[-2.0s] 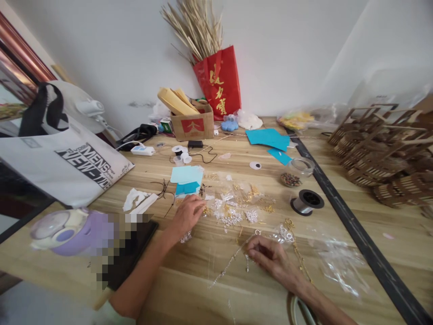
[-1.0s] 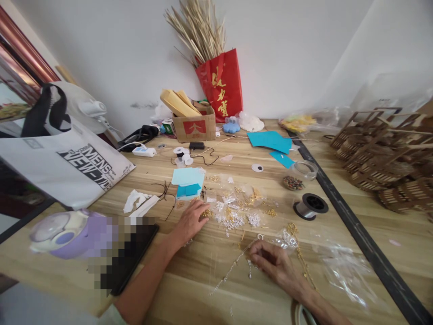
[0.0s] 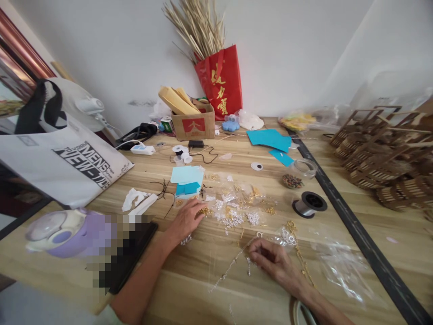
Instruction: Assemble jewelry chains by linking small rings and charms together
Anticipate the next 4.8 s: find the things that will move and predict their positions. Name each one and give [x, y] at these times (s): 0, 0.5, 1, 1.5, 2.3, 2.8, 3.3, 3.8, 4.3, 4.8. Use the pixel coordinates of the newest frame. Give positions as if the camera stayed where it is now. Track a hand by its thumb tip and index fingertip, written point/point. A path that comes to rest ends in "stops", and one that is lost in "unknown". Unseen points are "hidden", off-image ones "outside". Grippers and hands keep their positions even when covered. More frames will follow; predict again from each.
left hand: [203, 214]/[209, 207] [209, 214]/[216, 212] [213, 219]/[220, 212] [219, 225]/[224, 214] [215, 219]/[219, 210] [218, 222]/[223, 211] [212, 215]/[215, 209] [208, 218]/[211, 211] [211, 217]/[216, 212] [212, 214]/[214, 218]

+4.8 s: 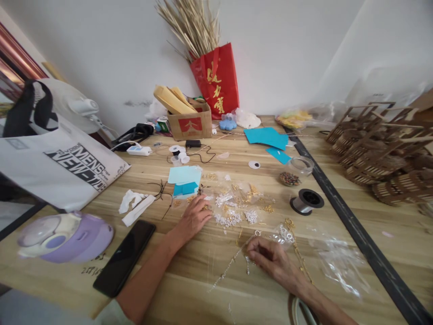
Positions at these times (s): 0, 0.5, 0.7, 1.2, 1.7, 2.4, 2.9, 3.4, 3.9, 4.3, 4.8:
tiny gold jewelry finding: hidden hidden hidden hidden hidden [209, 212] [219, 218] [239, 239] [245, 244] [244, 247] [245, 247]
left hand: [210, 214]/[212, 218] [212, 213]/[213, 217] [212, 213]/[213, 218] [211, 213]/[213, 218] [208, 212]/[210, 216] [208, 211]/[211, 215] [218, 218]/[219, 221] [239, 239]/[237, 239] [243, 246]/[244, 245] [243, 250]/[243, 248] [244, 249]/[243, 248]

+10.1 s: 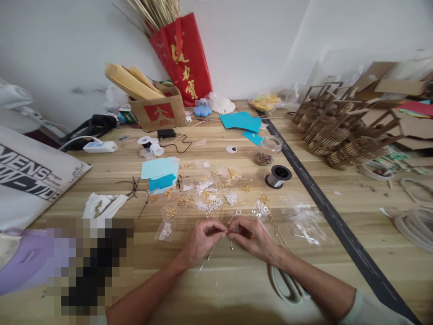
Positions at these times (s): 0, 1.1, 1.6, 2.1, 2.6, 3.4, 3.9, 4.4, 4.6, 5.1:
left hand: [226, 235]/[229, 234] [226, 233]/[226, 236] [227, 235]/[228, 239] [227, 236]/[225, 242] [229, 239]/[227, 244] [227, 239]/[228, 239] [227, 237]/[226, 243] [231, 241]/[226, 245] stops
right hand: [230, 235]/[231, 236] [229, 235]/[231, 237] [229, 238]/[229, 236] [232, 233]/[233, 238] [229, 246]/[230, 244] [228, 243]/[231, 245] stops

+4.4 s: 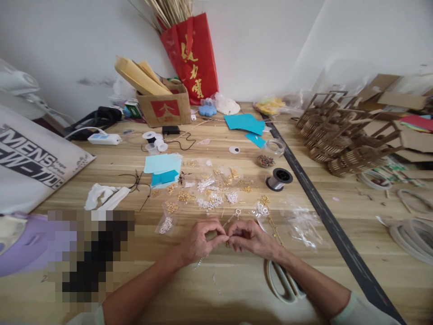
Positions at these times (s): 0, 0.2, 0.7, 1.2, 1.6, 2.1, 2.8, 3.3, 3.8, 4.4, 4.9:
left hand: [231, 238]/[225, 242] [230, 239]/[226, 243] [228, 239]/[224, 244] [227, 238]/[224, 243] [223, 237]/[226, 241] [231, 253]/[229, 248] [227, 243]/[227, 247] [218, 243]/[217, 250] [211, 278]/[210, 280] [210, 271]/[211, 280] [215, 255]/[227, 254]
right hand: [227, 242]/[230, 243] [228, 242]/[230, 243] [228, 242]/[230, 244] [228, 242]/[230, 243] [228, 244]/[231, 246] [230, 249]/[232, 251] [232, 252]/[233, 254] [231, 254]/[230, 256] [231, 252]/[230, 256] stops

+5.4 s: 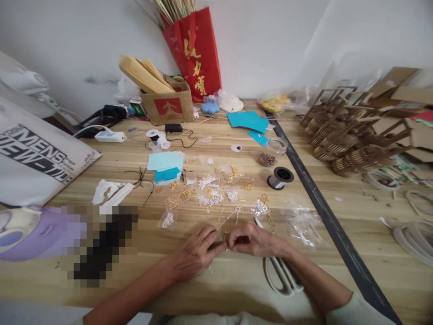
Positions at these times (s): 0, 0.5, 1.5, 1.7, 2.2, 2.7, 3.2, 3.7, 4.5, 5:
left hand: [215, 252]/[228, 246] [214, 250]/[225, 244] [213, 244]/[210, 249] [202, 227]/[203, 231] [203, 249]/[201, 252] [202, 251]/[200, 257] [195, 251]/[194, 259] [195, 250]/[193, 258] [203, 246]/[201, 251] [219, 250]/[213, 253]
right hand: [232, 249]/[231, 253] [236, 255]/[235, 262] [235, 257]/[237, 263] [234, 256]/[236, 263] [233, 258]/[233, 263] [233, 257]/[233, 262] [233, 256]/[233, 261] [232, 257]/[233, 262] [235, 258]/[236, 262] [237, 256]/[237, 261]

